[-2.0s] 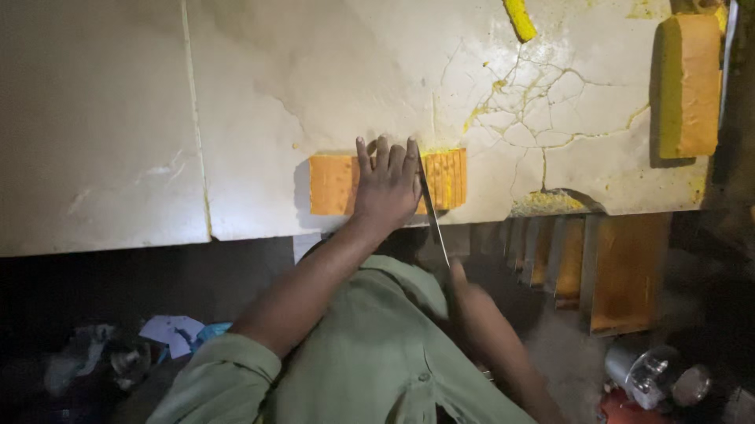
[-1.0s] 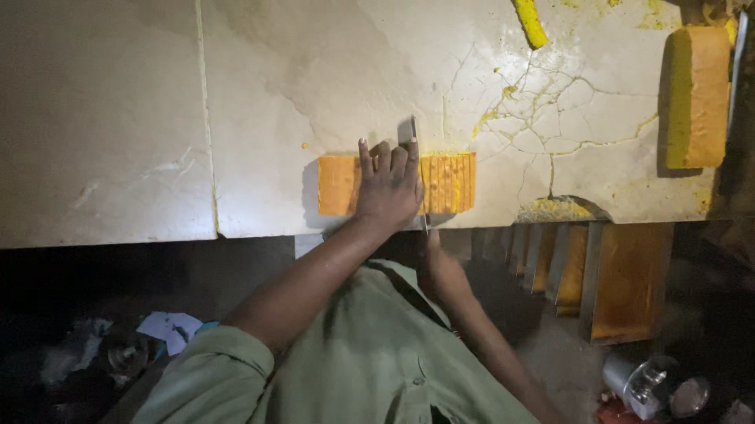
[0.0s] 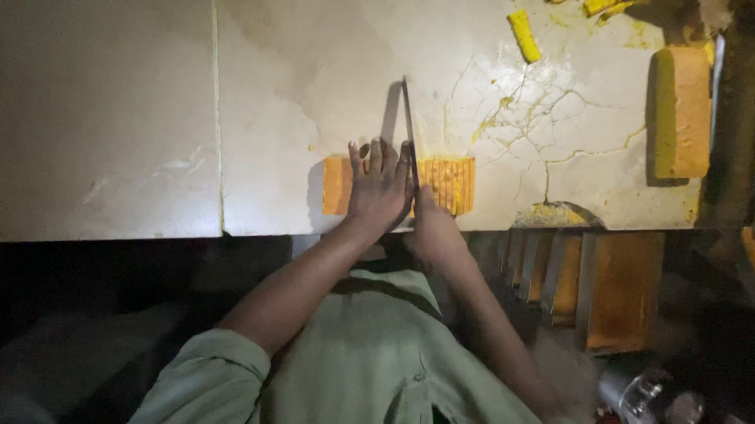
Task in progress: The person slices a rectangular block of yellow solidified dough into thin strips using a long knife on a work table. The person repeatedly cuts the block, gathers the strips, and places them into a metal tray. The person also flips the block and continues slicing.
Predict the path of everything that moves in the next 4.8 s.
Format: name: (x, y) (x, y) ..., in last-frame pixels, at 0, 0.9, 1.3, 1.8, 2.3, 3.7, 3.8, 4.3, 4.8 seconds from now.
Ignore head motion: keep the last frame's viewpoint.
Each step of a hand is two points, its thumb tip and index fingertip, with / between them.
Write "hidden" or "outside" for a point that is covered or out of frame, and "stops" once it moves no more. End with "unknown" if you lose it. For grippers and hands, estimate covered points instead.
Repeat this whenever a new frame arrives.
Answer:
long knife: (412, 141) (425, 235) (406, 149) (406, 204) (416, 238) (401, 228) (397, 225) (386, 170) (384, 149)
left hand: (409, 181)/(401, 142) (405, 188)/(397, 149) (399, 181)/(391, 143) (398, 190)/(388, 151) (396, 192)/(387, 153) (386, 184)/(378, 145) (384, 184)/(375, 145) (380, 185)/(371, 144) (373, 182)/(366, 143)
right hand: (409, 231)/(425, 204) (421, 323)/(434, 281) (406, 233)/(420, 201) (405, 285)/(428, 256) (419, 321)/(431, 282) (395, 319)/(414, 260) (385, 312)/(405, 267) (386, 266)/(406, 223) (384, 236)/(401, 199)

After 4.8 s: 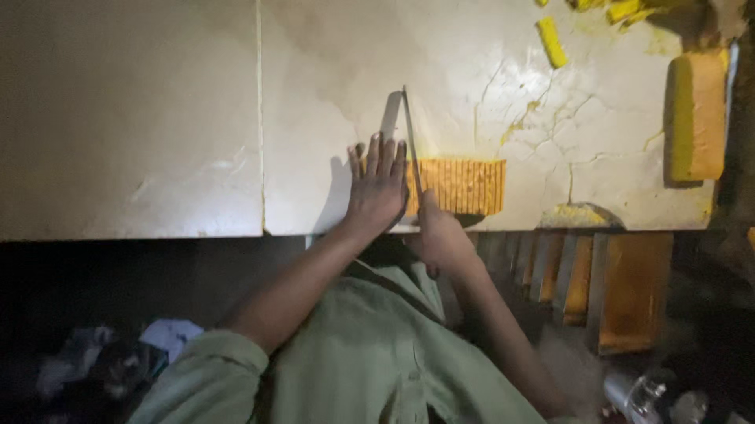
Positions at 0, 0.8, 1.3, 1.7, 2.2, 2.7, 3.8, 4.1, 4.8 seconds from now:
long knife: (413, 148) (401, 139) (404, 155) (414, 234) (395, 157) (396, 151) (398, 232) (385, 148) (378, 164)
left hand: (404, 180)/(399, 142) (401, 180)/(394, 141) (399, 176)/(392, 142) (394, 184)/(389, 144) (390, 178)/(384, 143) (387, 174)/(381, 135) (381, 183)/(376, 145) (377, 183)/(375, 144) (369, 181)/(354, 144)
right hand: (411, 233)/(428, 197) (400, 229)/(412, 189) (405, 241)/(417, 213) (406, 316)/(424, 281) (397, 249)/(413, 210) (398, 238)/(414, 204) (389, 302)/(396, 285) (380, 236)/(398, 197) (373, 242)/(387, 226)

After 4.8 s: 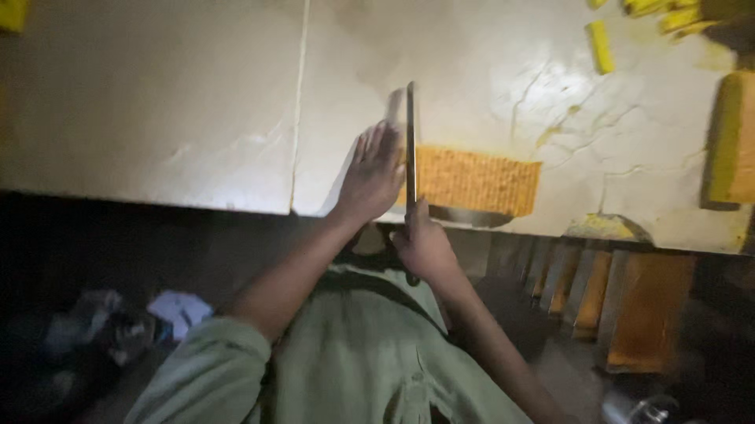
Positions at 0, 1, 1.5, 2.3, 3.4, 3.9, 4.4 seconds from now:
long knife: (410, 151) (404, 157) (404, 210) (534, 203) outside outside (553, 110)
orange-yellow dough loaf with speckled top: (467, 180) (466, 176) (468, 176) (468, 176) (253, 23) outside outside
left hand: (400, 168)/(389, 128) (393, 175)/(388, 134) (394, 180)/(397, 142) (369, 91)/(361, 47) (237, 74)/(184, 45) (239, 73)/(192, 37) (323, 137)/(294, 103)
right hand: (397, 230)/(413, 215) (388, 235)/(404, 219) (384, 289)/(404, 261) (479, 264)/(499, 254) (326, 68)/(332, 59) (272, 23)/(278, 10) (577, 160)/(578, 157)

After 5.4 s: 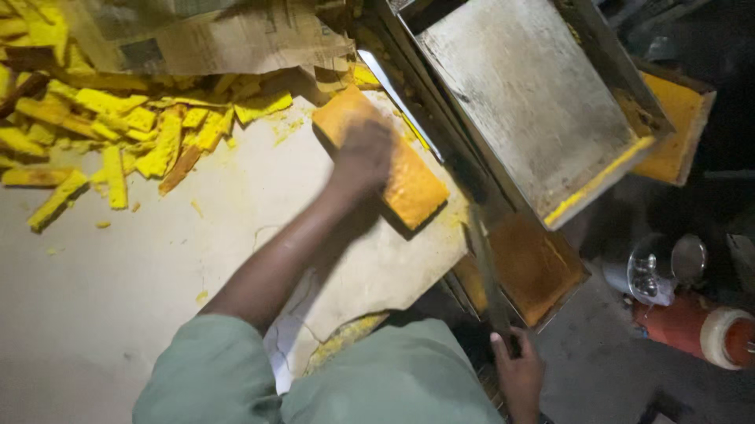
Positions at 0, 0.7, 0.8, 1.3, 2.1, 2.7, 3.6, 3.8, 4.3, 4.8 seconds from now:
long knife: (488, 277) (424, 221) (387, 225) (299, 344) (232, 392) (292, 358) (127, 336) (73, 327) (163, 385) (211, 372)
orange-yellow dough loaf with smooth top: (380, 158) (270, 250) (227, 314) (161, 421) outside outside (111, 395) (123, 392) (111, 393) (117, 382)
yellow dough end slice: hidden hidden hidden hidden hidden (224, 352) (149, 214) stops
left hand: (389, 158)/(393, 136) (304, 267)/(260, 213) (274, 324)/(219, 277) (249, 398)/(197, 351) (221, 409)/(178, 384) (268, 418)/(257, 396) outside outside outside/(114, 423) outside/(151, 416)
right hand: (494, 336)/(505, 335) (450, 284)/(461, 268) (425, 287)/(436, 261) (349, 396)/(346, 375) outside outside/(319, 410) (189, 409)/(176, 373) (127, 406)/(129, 377) outside/(211, 423) outside/(261, 408)

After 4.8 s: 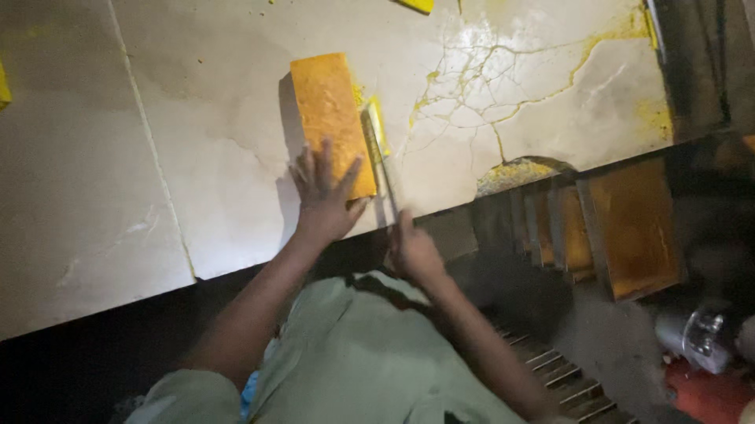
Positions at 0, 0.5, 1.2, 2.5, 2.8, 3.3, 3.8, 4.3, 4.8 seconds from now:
long knife: (382, 171) (350, 241) (466, 90) (410, 130) (444, 213) (411, 134) (413, 147) (426, 197) (405, 154)
orange-yellow dough loaf with smooth top: (334, 127) (279, 12) (310, 99) (354, 188) (358, 193) (359, 188) stops
thin yellow dough trimming: (377, 127) (400, 149) hidden hidden hidden hidden hidden hidden hidden
left hand: (364, 203)/(359, 159) (256, 76)/(232, 23) (343, 108)/(325, 32) (416, 171)/(408, 139) (422, 175)/(410, 140) (419, 169)/(402, 134) (413, 171)/(395, 135) (411, 176)/(393, 139) (405, 169)/(388, 138)
right hand: (392, 236)/(402, 225) (423, 257)/(416, 240) (466, 165)/(462, 153) (423, 210)/(438, 186) (467, 278)/(470, 259) (435, 220)/(442, 182) (437, 229)/(443, 196) (455, 285)/(457, 244) (428, 237)/(433, 205)

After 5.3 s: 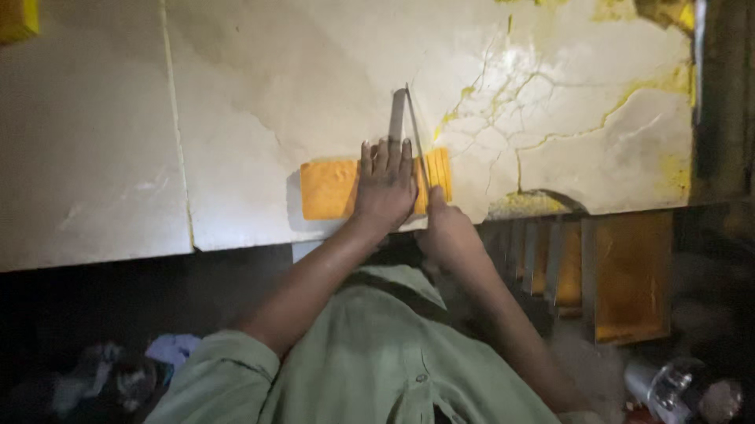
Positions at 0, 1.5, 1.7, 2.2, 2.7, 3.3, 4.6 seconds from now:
long knife: (419, 144) (401, 130) (417, 210) (398, 133) (403, 184) (409, 218) (407, 229)
left hand: (415, 176)/(407, 139) (401, 177)/(392, 137) (403, 181)/(391, 146) (395, 176)/(384, 140) (397, 183)/(384, 145) (392, 183)/(379, 147) (382, 182)/(369, 145)
right hand: (422, 233)/(439, 194) (407, 223)/(419, 188) (426, 270)/(434, 261) (403, 223)/(416, 193) (411, 263)/(423, 233) (418, 293)/(426, 264) (414, 313)/(426, 274)

